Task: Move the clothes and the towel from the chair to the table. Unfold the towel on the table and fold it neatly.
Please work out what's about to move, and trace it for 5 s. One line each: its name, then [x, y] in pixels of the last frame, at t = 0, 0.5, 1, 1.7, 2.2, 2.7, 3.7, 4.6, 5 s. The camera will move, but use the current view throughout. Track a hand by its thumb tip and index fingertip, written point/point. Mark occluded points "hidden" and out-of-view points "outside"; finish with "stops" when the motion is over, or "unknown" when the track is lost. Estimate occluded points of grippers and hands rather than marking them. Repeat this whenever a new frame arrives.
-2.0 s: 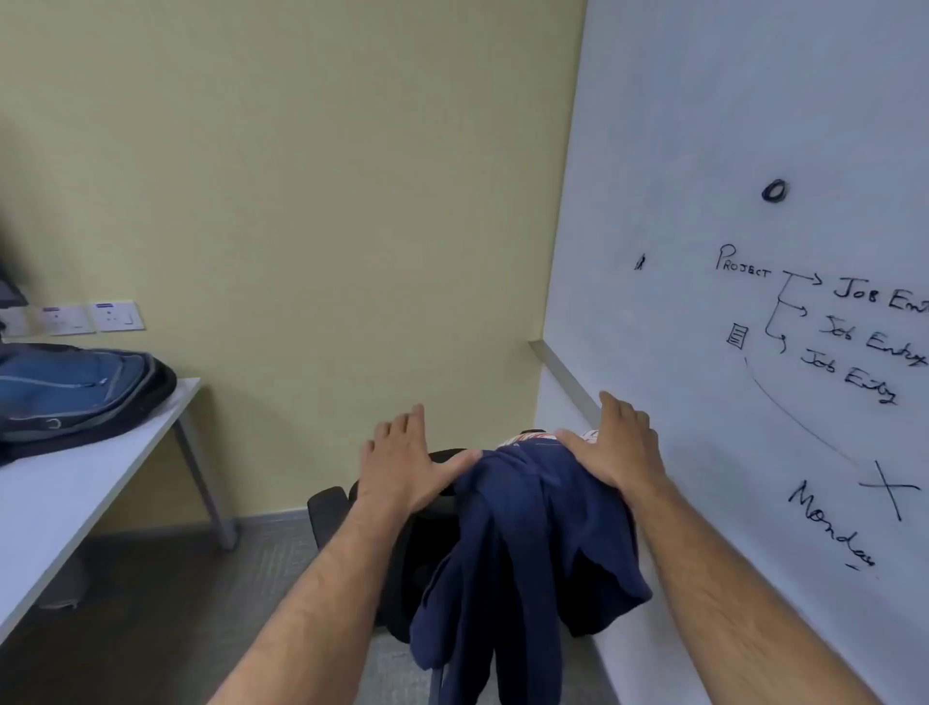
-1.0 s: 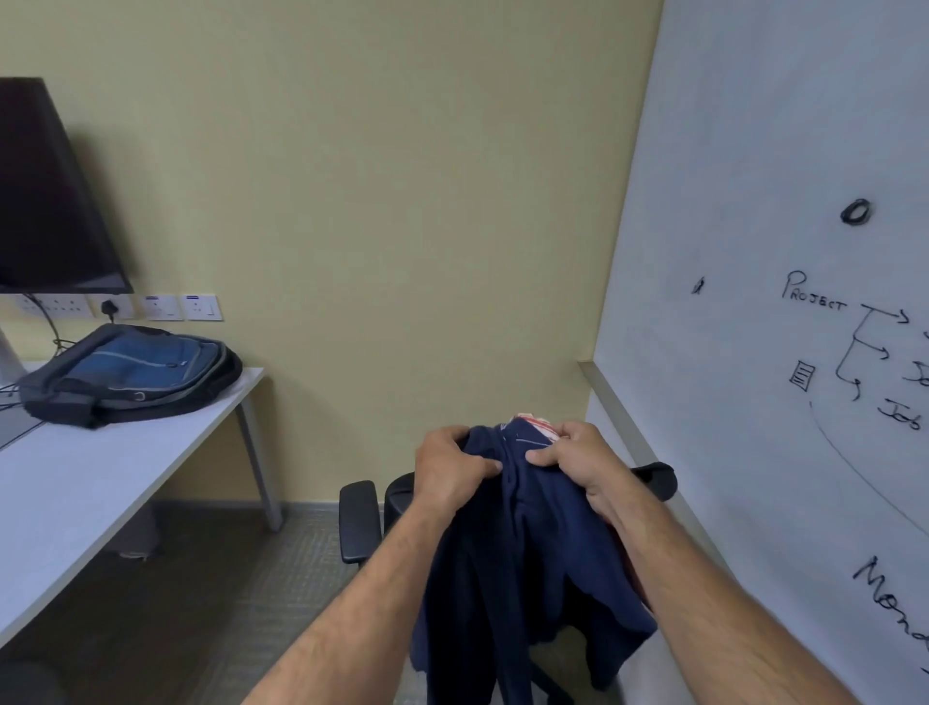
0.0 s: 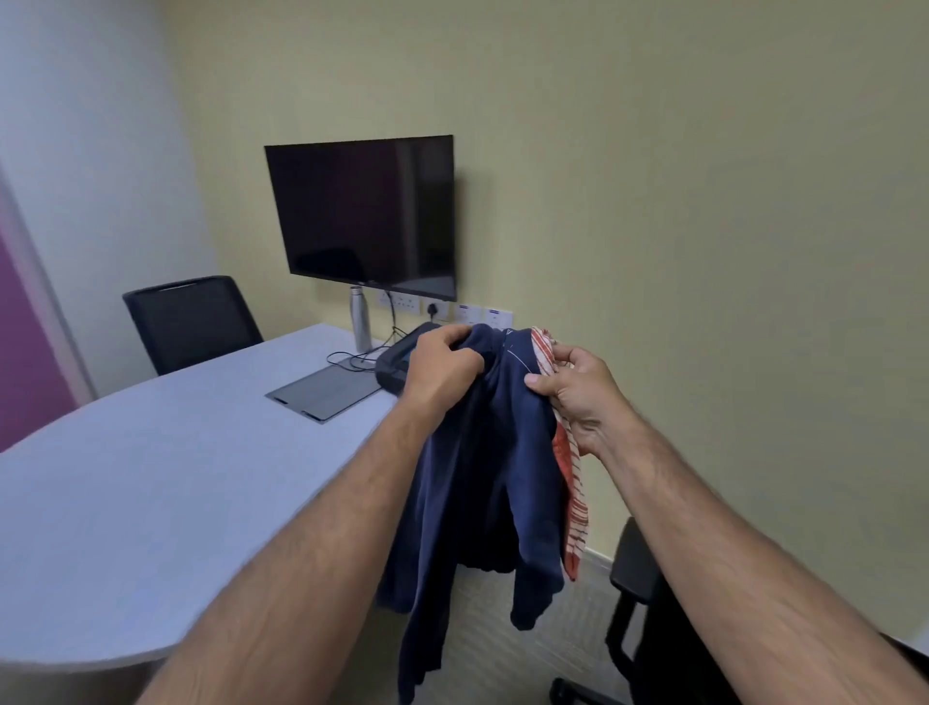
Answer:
navy blue hoodie: [479, 472] [353, 396] [290, 340] [221, 308] [206, 316] [217, 394] [224, 390] stops
red and cream striped towel: [566, 458] [421, 376] [340, 313] [257, 283] [242, 294] [260, 370] [269, 378] [268, 353] [260, 394]
left hand: [475, 372]/[494, 340] [321, 323]/[347, 286] [263, 278]/[277, 240] [201, 258]/[206, 229] [196, 283]/[189, 257] [240, 410]/[218, 403] [247, 366]/[246, 374] [263, 350]/[262, 342] [248, 390]/[254, 389]
right hand: [522, 387]/[532, 358] [376, 315]/[388, 295] [303, 273]/[310, 254] [232, 255]/[237, 241] [223, 278]/[224, 263] [257, 397]/[255, 387] [281, 379]/[281, 375] [258, 342]/[261, 341] [287, 362]/[294, 364]

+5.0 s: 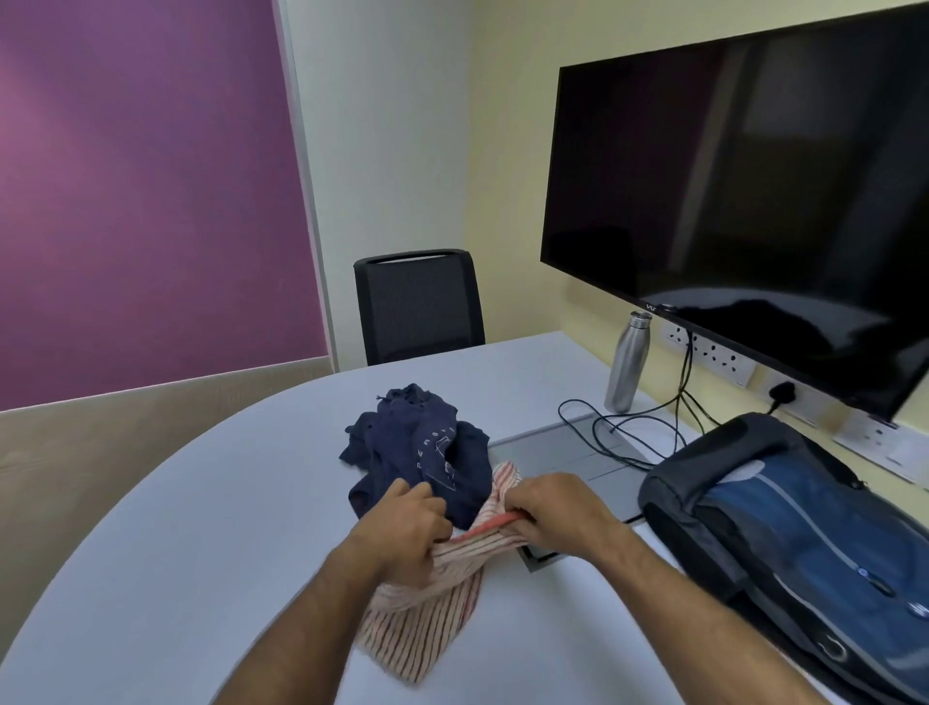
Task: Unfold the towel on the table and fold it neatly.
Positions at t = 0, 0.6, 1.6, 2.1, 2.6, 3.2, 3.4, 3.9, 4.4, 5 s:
red and cream striped towel: [443, 574] [476, 596] outside outside outside outside [502, 695] [478, 670] [488, 682] outside
left hand: [426, 550]/[437, 547] [407, 680]/[417, 672] outside outside/[416, 683] outside [445, 648]/[430, 619] [407, 636]/[404, 636] [427, 623]/[404, 608] [404, 648]/[394, 612] outside
right hand: [509, 518]/[521, 520] [531, 611]/[547, 604] outside [518, 620]/[494, 586] [526, 632]/[507, 602] [534, 599]/[536, 588] [519, 607]/[526, 582] [525, 636]/[544, 609] [565, 658]/[574, 623] outside

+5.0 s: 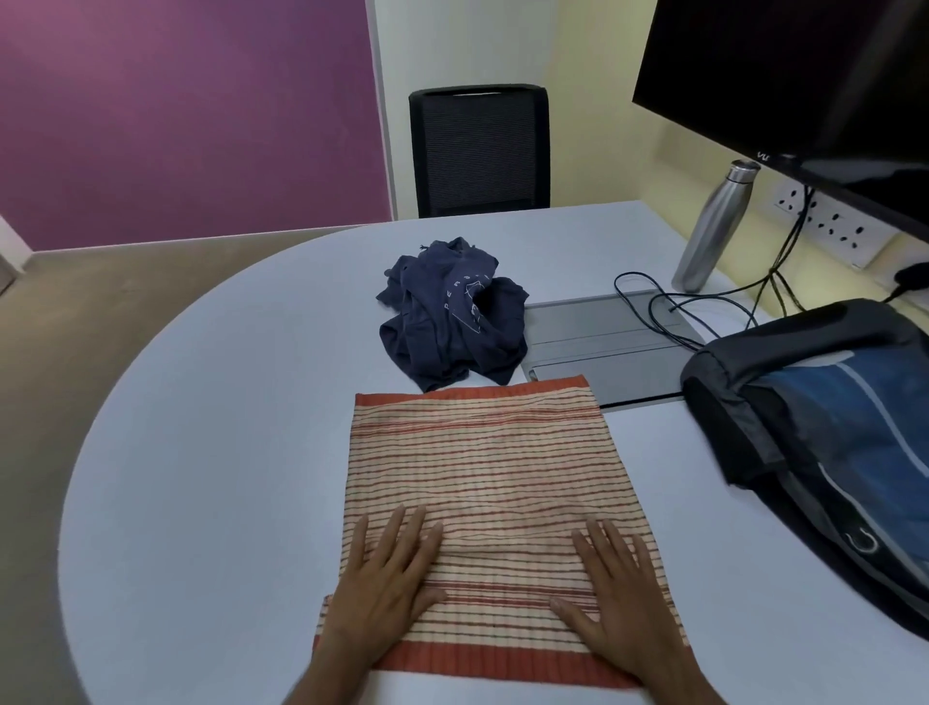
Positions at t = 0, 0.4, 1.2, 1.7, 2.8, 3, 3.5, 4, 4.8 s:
red and cream striped towel: [491, 523] [486, 548] [486, 548] [484, 559] [477, 558] [478, 542] [488, 495] [487, 457] [484, 447]
left hand: [440, 591]/[428, 539] [420, 639]/[389, 572] [363, 695]/[342, 667] outside outside/[314, 695] [277, 656]/[299, 637] [321, 466]/[325, 466] [348, 393]/[345, 396] [362, 393]/[363, 396]
right hand: [554, 604]/[575, 541] [543, 637]/[572, 566] outside/[624, 665] outside/[639, 700] outside/[643, 692] [690, 667]/[673, 647] [659, 478]/[657, 464] [626, 410]/[622, 400] [601, 403]/[594, 398]

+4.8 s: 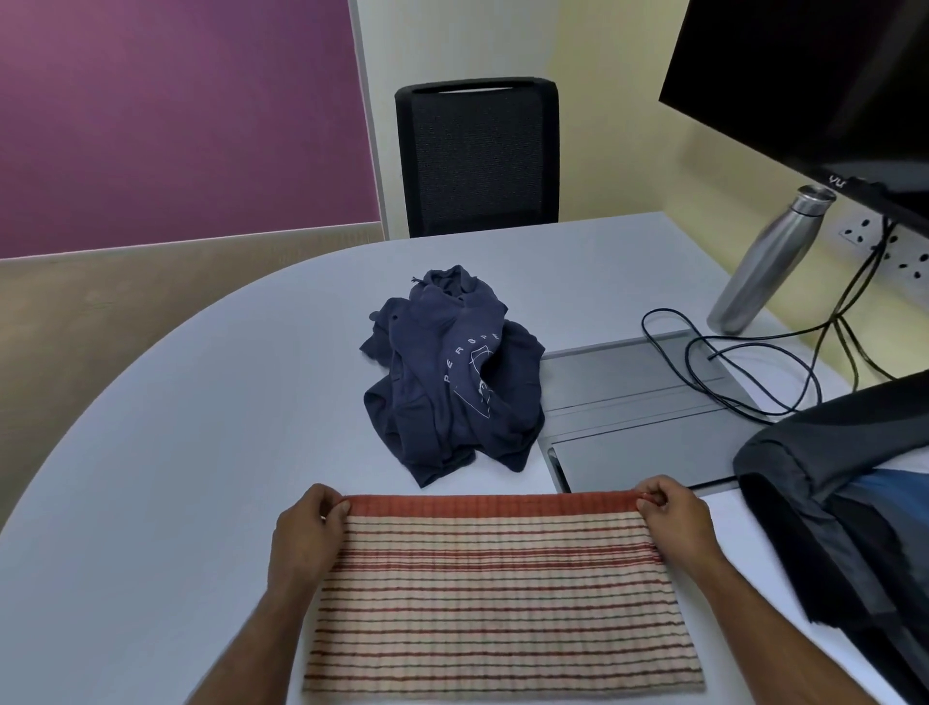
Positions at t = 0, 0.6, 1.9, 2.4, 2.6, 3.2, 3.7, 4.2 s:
red and cream striped towel: [501, 589] [498, 593] [498, 593] [499, 593] [500, 598] [483, 617] [427, 627] [396, 629]
left hand: [341, 500]/[343, 506] [445, 615]/[418, 553] [656, 648]/[697, 635] [671, 651]/[696, 642] [663, 665]/[699, 647] [641, 663]/[644, 628] [467, 640]/[467, 602] [361, 623]/[353, 622]
right hand: [643, 504]/[634, 499] [546, 580]/[561, 542] [633, 496]/[625, 470] [627, 500]/[632, 497] [633, 497]/[636, 496] [602, 489]/[594, 480] [477, 476]/[459, 470] [381, 480]/[363, 478]

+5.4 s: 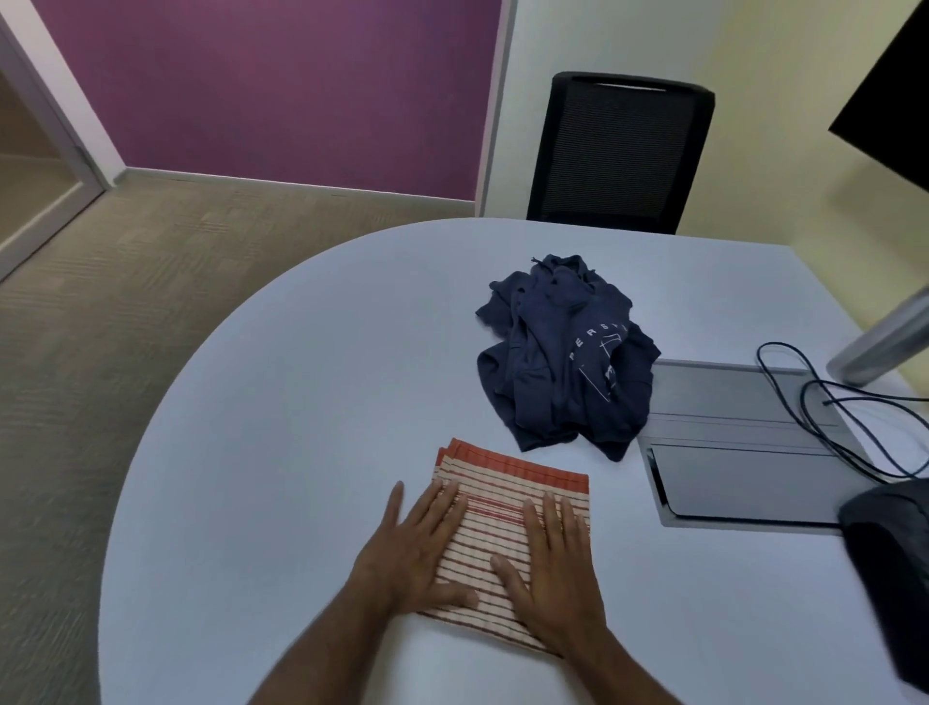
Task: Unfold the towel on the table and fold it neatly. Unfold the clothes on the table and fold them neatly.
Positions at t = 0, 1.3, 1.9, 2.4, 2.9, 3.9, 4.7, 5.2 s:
red and cream striped towel: [501, 541] [513, 579] [563, 628] [565, 626] outside outside outside outside
left hand: [481, 582]/[464, 498] [437, 648]/[451, 637] [503, 640]/[493, 624] [511, 598]/[501, 574] [659, 692]/[649, 645] outside outside [544, 467]/[528, 430]
right hand: [500, 555]/[527, 501] [579, 697]/[557, 656] [608, 695]/[622, 673] [625, 609]/[625, 612] outside/[768, 702] outside outside [709, 521]/[729, 498]

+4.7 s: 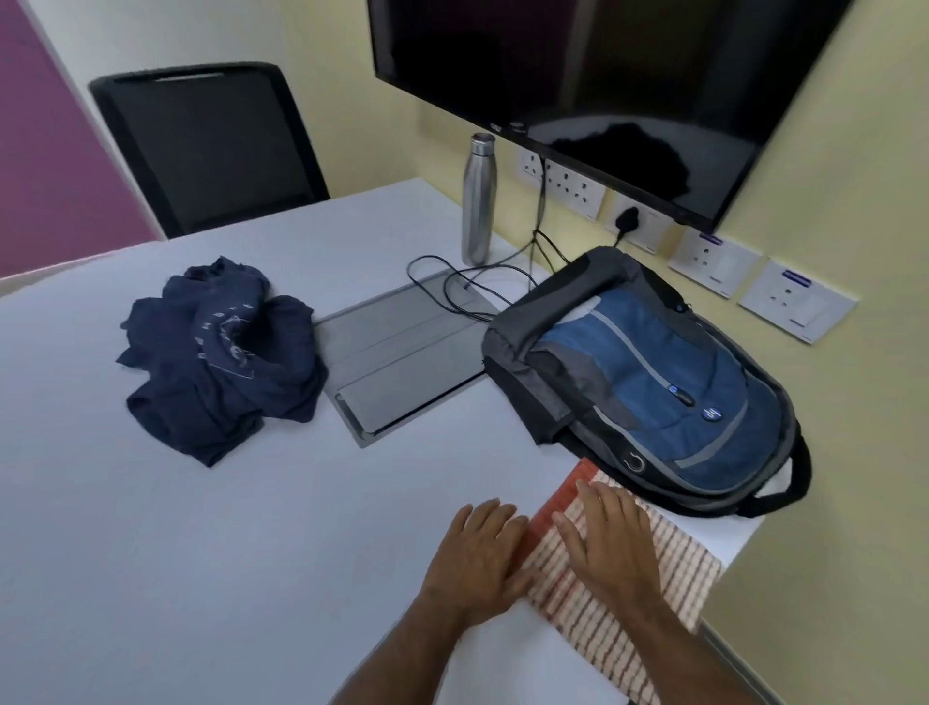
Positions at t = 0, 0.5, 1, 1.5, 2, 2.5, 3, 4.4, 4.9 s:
navy blue hoodie: [221, 356] [221, 356] [215, 357] [205, 361] [206, 409] [219, 403] [153, 339] [188, 402] [132, 386]
left hand: [533, 558]/[516, 505] [180, 473]/[159, 450] [158, 349]/[142, 361] [105, 394]/[95, 403] [96, 356]/[94, 367] [79, 315]/[76, 323] outside [22, 355]/[7, 358] outside
right hand: [553, 510]/[575, 495] [350, 426]/[364, 399] [227, 374]/[247, 343] [191, 382]/[201, 386] [251, 370]/[264, 352] [290, 323]/[283, 325] [358, 268]/[359, 248] [288, 278]/[276, 269] [344, 356]/[323, 335]

